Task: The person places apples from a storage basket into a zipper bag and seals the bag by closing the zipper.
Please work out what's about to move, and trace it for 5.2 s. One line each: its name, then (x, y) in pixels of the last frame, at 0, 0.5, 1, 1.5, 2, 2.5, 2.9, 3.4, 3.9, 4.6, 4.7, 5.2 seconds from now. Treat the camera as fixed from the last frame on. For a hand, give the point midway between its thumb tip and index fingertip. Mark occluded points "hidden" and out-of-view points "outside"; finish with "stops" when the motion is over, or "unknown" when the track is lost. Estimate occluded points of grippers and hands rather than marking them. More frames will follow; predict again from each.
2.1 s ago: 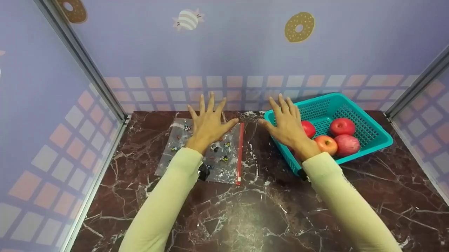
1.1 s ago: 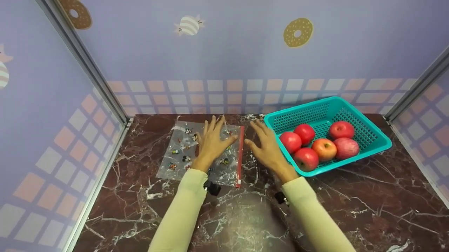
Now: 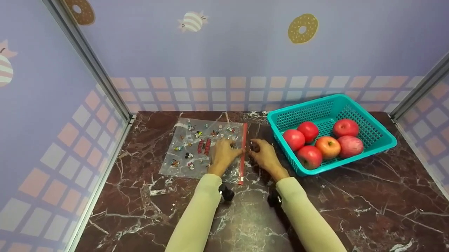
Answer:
clear zipper bag with red zip: (205, 150) (205, 150) (208, 144) (215, 136) (223, 130) (229, 125) (228, 126) (226, 138) (224, 138) stops
left hand: (237, 144) (238, 149) (236, 141) (220, 129) (213, 126) (201, 123) (200, 123) (215, 126) stops
right hand: (248, 144) (247, 145) (242, 137) (247, 130) (256, 123) (263, 120) (264, 121) (257, 124) (266, 123) (291, 124) (291, 125) (291, 131)

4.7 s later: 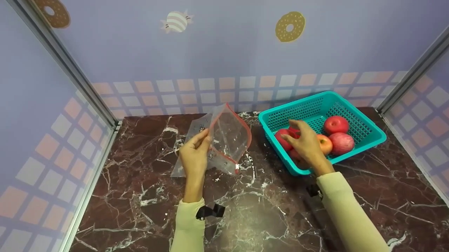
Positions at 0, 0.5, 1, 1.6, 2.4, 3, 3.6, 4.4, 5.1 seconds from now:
clear zipper bag with red zip: (215, 141) (214, 141) (213, 142) (215, 143) (210, 145) (205, 146) (212, 151) (212, 144) (223, 143)
light red apple: (283, 139) (284, 138) (285, 138) (284, 127) (245, 135) (240, 142) (216, 166) (197, 163) (208, 164)
left hand: (207, 130) (206, 130) (205, 131) (207, 131) (209, 131) (214, 131) (216, 130) (185, 124) (206, 127)
right hand: (283, 125) (283, 131) (284, 132) (285, 122) (248, 130) (242, 137) (240, 142) (247, 127) (254, 127)

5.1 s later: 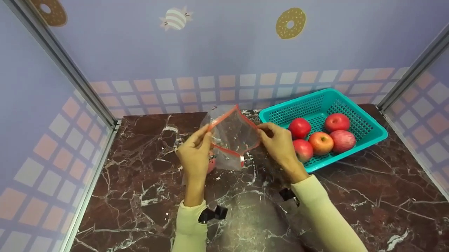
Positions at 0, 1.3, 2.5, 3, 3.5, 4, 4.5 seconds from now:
deep red apple: (300, 128) (300, 128) (298, 129) (298, 128) (298, 127) (297, 121) (293, 114)
right hand: (255, 125) (296, 110) (297, 121) (297, 122) (297, 121) (299, 114) (296, 108)

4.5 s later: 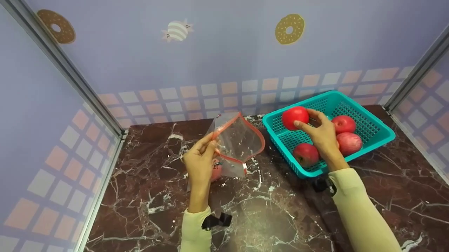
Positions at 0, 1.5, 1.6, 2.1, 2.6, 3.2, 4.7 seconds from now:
deep red apple: (295, 118) (253, 136) (253, 137) (247, 141) (238, 148) (238, 150) (228, 164)
right hand: (299, 112) (257, 131) (255, 132) (249, 136) (245, 143) (248, 139) (259, 132)

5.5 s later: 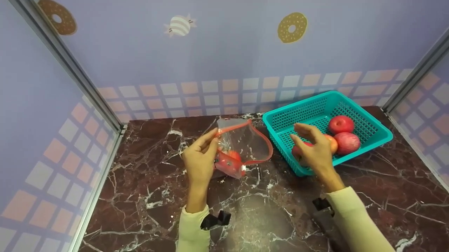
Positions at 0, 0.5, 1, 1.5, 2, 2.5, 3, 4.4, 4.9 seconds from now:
clear zipper bag with red zip: (237, 149) (238, 148) (238, 148) (238, 148) (238, 148) (238, 148) (238, 148) (232, 148) (227, 155)
red apple with yellowish top: (300, 152) (300, 152) (300, 152) (306, 154) (306, 148) (308, 140) (297, 135) (256, 141) (234, 143)
right hand: (291, 128) (301, 136) (300, 144) (301, 149) (302, 141) (307, 131) (300, 126) (257, 133) (232, 136)

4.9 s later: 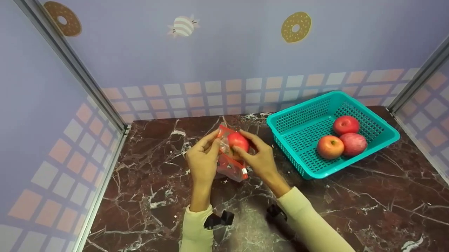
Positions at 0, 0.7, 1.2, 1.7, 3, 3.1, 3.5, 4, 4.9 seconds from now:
clear zipper bag with red zip: (230, 155) (227, 152) (228, 148) (227, 147) (237, 150) (239, 150) (243, 151) (247, 151) (246, 152)
light red apple: hidden hidden (209, 168) (210, 165) (217, 169) (217, 169) (219, 169) hidden hidden
deep red apple: (228, 166) (225, 165) (224, 164) (226, 157) (232, 163) stops
red apple with yellowish top: (238, 143) (236, 147) (239, 152) (242, 142) (252, 153) (252, 154) (253, 155) (256, 157) (257, 157)
left hand: (217, 132) (203, 129) (201, 128) (196, 128) (211, 130) (212, 131) (217, 132) stops
right hand: (235, 137) (246, 139) (254, 131) (259, 123) (270, 134) (271, 135) (275, 137) (282, 135) (322, 133)

